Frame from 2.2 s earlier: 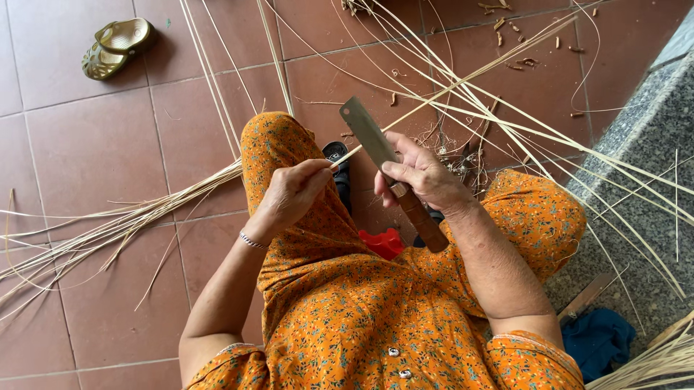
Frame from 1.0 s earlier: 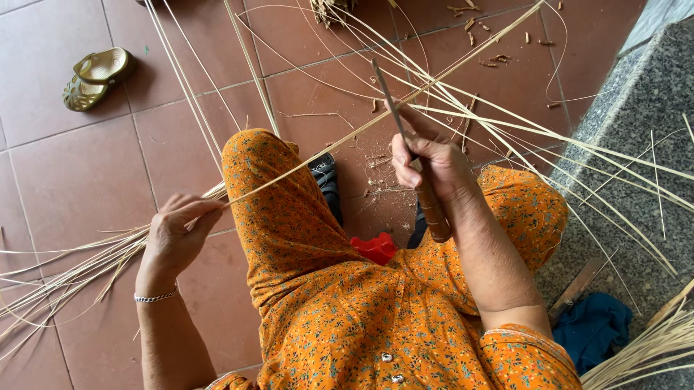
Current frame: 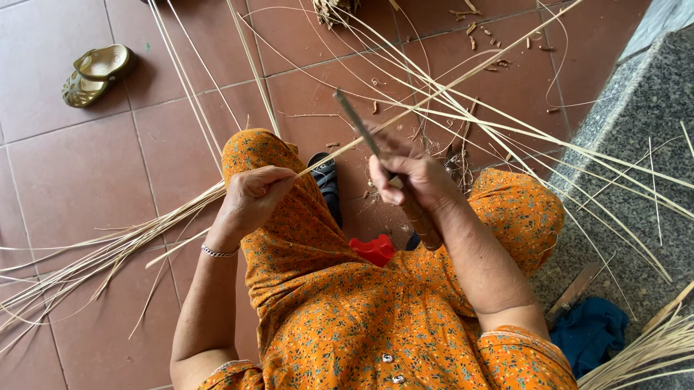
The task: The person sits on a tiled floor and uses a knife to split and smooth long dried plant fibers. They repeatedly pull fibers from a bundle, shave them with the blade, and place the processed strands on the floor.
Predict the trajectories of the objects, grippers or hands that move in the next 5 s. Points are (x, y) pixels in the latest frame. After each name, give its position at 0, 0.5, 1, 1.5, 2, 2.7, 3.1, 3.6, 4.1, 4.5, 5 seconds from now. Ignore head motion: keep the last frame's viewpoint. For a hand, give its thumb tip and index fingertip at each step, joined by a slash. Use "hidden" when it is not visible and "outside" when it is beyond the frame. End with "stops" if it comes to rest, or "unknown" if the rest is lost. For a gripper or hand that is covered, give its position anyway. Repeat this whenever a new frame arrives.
knife with wooden handle: (394, 178) (434, 143) (388, 176) (419, 159) (448, 146) (405, 165) (467, 140) (545, 103) (393, 180) (389, 183) (456, 144)
long thin fiber strip: (287, 182) (262, 183) (284, 187) (287, 172) (266, 176) (339, 157) (292, 162) (256, 149) (324, 126) (344, 149) (309, 161)
left hand: (291, 183)/(293, 177) (220, 207)/(223, 199) (298, 184)/(292, 153) (311, 164)/(311, 161) (263, 177)/(264, 174) (355, 152)/(354, 138) (300, 164)/(304, 161) (256, 152)/(256, 146) (322, 131)/(326, 132) (340, 152)/(342, 151) (304, 165)/(306, 164)
right hand: (389, 153)/(365, 123) (434, 113)/(411, 87) (379, 153)/(359, 124) (407, 137)/(384, 111) (450, 116)/(430, 87) (402, 143)/(386, 115) (469, 115)/(451, 86) (576, 67)/(571, 36) (385, 167)/(367, 142) (380, 162)/(357, 131) (456, 120)/(436, 86)

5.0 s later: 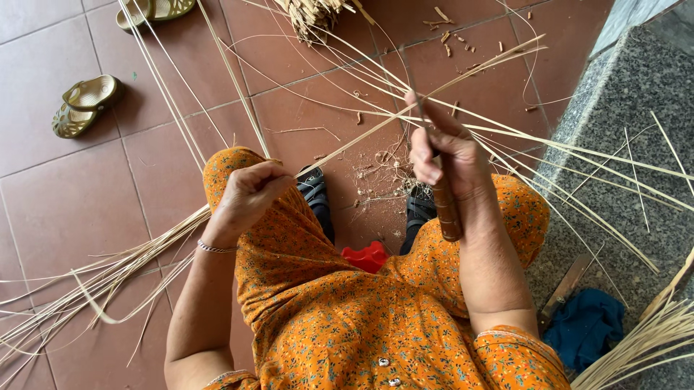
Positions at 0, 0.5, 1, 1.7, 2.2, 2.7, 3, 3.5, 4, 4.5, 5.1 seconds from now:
knife with wooden handle: (433, 154) (526, 116) (393, 157) (501, 99) (514, 103) (511, 118) (517, 124) (531, 127) (540, 139) (547, 142) (555, 138)
long thin fiber strip: (293, 178) (253, 164) (294, 153) (155, 177) outside (100, 314) (101, 312) hidden hidden hidden hidden
left hand: (289, 181)/(292, 180) (251, 169)/(254, 167) (285, 162)/(284, 153) (157, 186)/(156, 197) outside (87, 310)/(97, 305) (82, 311)/(93, 313) (193, 241)/(193, 243) (233, 199)/(229, 197) (258, 183)/(261, 188) (353, 128)/(354, 116)
right hand: (431, 131)/(410, 100) (542, 81)/(533, 55) (387, 141)/(371, 104) (509, 86)/(486, 64) (520, 81)/(508, 78) (510, 96)/(502, 93) (512, 97)/(505, 96) (529, 106)/(523, 104) (539, 120)/(534, 116) (547, 123)/(542, 119) (585, 115)/(573, 105)

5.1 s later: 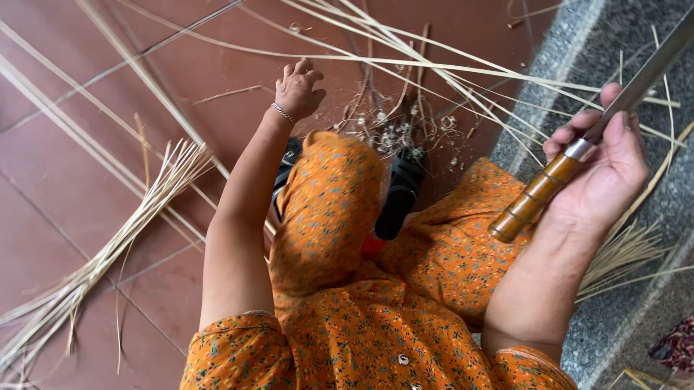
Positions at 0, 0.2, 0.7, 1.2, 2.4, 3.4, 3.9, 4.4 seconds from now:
knife with wooden handle: (583, 146) (599, 160) (555, 146) (474, 142) (466, 152) (515, 135) (454, 145) (486, 139)
long flat pale fiber strip: (314, 57) (306, 58) (353, 53) (427, 47) (404, 91) (380, 92) (409, 92) (407, 102)
left hand: (322, 96)/(321, 79) (326, 93)/(326, 74) (348, 52)/(345, 52) (414, 57)/(417, 48) (393, 101)/(398, 91) (362, 93)/(360, 94) (394, 100)/(394, 94) (397, 109)/(393, 102)
right hand: (625, 123)/(612, 107) (644, 137)/(641, 112) (593, 113)/(583, 89) (483, 116)/(484, 52) (465, 121)/(465, 96) (526, 103)/(529, 86) (459, 116)/(462, 89) (490, 109)/(490, 93)

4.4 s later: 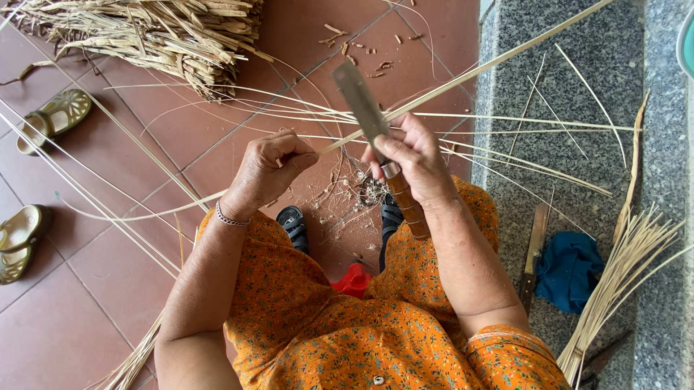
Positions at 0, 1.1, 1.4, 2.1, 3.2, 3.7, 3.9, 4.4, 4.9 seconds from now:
knife with wooden handle: (386, 160) (408, 142) (383, 157) (469, 130) (482, 140) (419, 164) (456, 150) (460, 150) (407, 169)
long flat pale fiber strip: (319, 154) (300, 149) (298, 151) (260, 146) (262, 162) (262, 166) (253, 168) (240, 186) (212, 239)
left hand: (316, 161)/(312, 157) (290, 154)/(293, 143) (307, 153)/(305, 150) (258, 150)/(256, 145) (316, 138)/(322, 128) (339, 147)/(337, 141) (332, 147)/(332, 142) (332, 147)/(331, 145) (354, 132)/(356, 121)
right hand: (376, 139)/(374, 129) (407, 116)/(410, 112) (378, 131)/(379, 128) (473, 99)/(477, 99) (491, 116)/(490, 88) (414, 141)/(411, 132) (455, 124)/(453, 128) (466, 128)/(481, 80) (406, 146)/(412, 95)

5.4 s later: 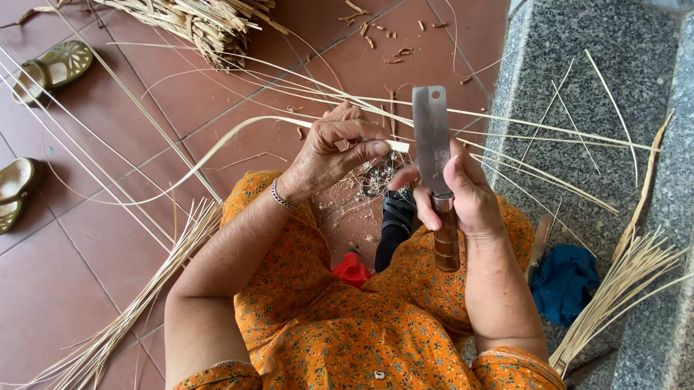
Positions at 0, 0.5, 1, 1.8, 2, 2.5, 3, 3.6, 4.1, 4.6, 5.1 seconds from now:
knife with wooden handle: (439, 186) (437, 198) (433, 200) (419, 193) (443, 193) (415, 187) (492, 173) (457, 175) (425, 177) (417, 187) (463, 168)
long flat pale fiber strip: (201, 163) (188, 159) (191, 166) (212, 166) (237, 162) (278, 154) (362, 126) (392, 130) (423, 118) (454, 154) (462, 133)
left hand: (385, 154)/(389, 139) (383, 167)/(393, 151) (383, 170)/(396, 155) (394, 188)/(405, 174) (378, 169)/(393, 139) (383, 164)/(395, 153) (350, 132)/(352, 126) (366, 140)/(368, 133) (366, 138)/(362, 137) (376, 153)/(384, 143) (345, 133)/(354, 124)
right hand: (458, 161)/(424, 128) (451, 184)/(409, 178) (445, 194)/(407, 173) (420, 190)/(402, 164) (463, 188)/(441, 159) (427, 177)/(387, 167) (525, 152)/(487, 116) (483, 146)/(434, 115) (442, 146)/(401, 125) (430, 159)/(383, 136) (485, 150)/(444, 122)

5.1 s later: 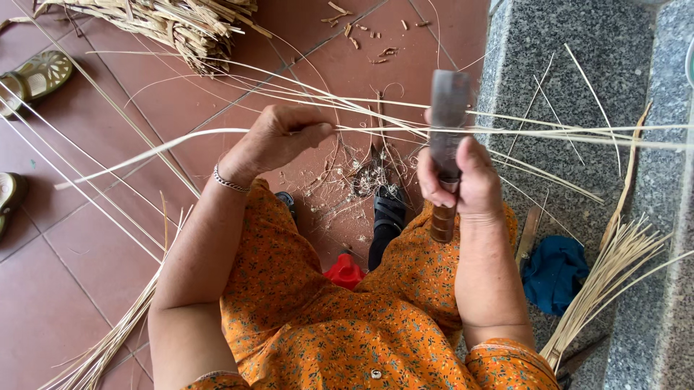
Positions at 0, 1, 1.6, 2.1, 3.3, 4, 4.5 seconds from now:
knife with wooden handle: (446, 165) (435, 161) (418, 167) (397, 165) (375, 173) (372, 174) (370, 177)
long flat pale fiber strip: (445, 130) (475, 113) (485, 112) (491, 110) (494, 106) (481, 93) (481, 97)
left hand: (331, 135)/(340, 126) (338, 134)/(345, 125) (341, 131)/(350, 126) (349, 132)/(353, 128) (345, 134)/(352, 133) (339, 136)/(344, 134) (333, 135)/(341, 131)
right hand: (467, 145)/(425, 120) (460, 128)/(410, 103) (429, 136)/(385, 121) (410, 125)/(364, 116) (379, 135)/(347, 137) (381, 134)/(345, 132) (368, 141)/(332, 146)

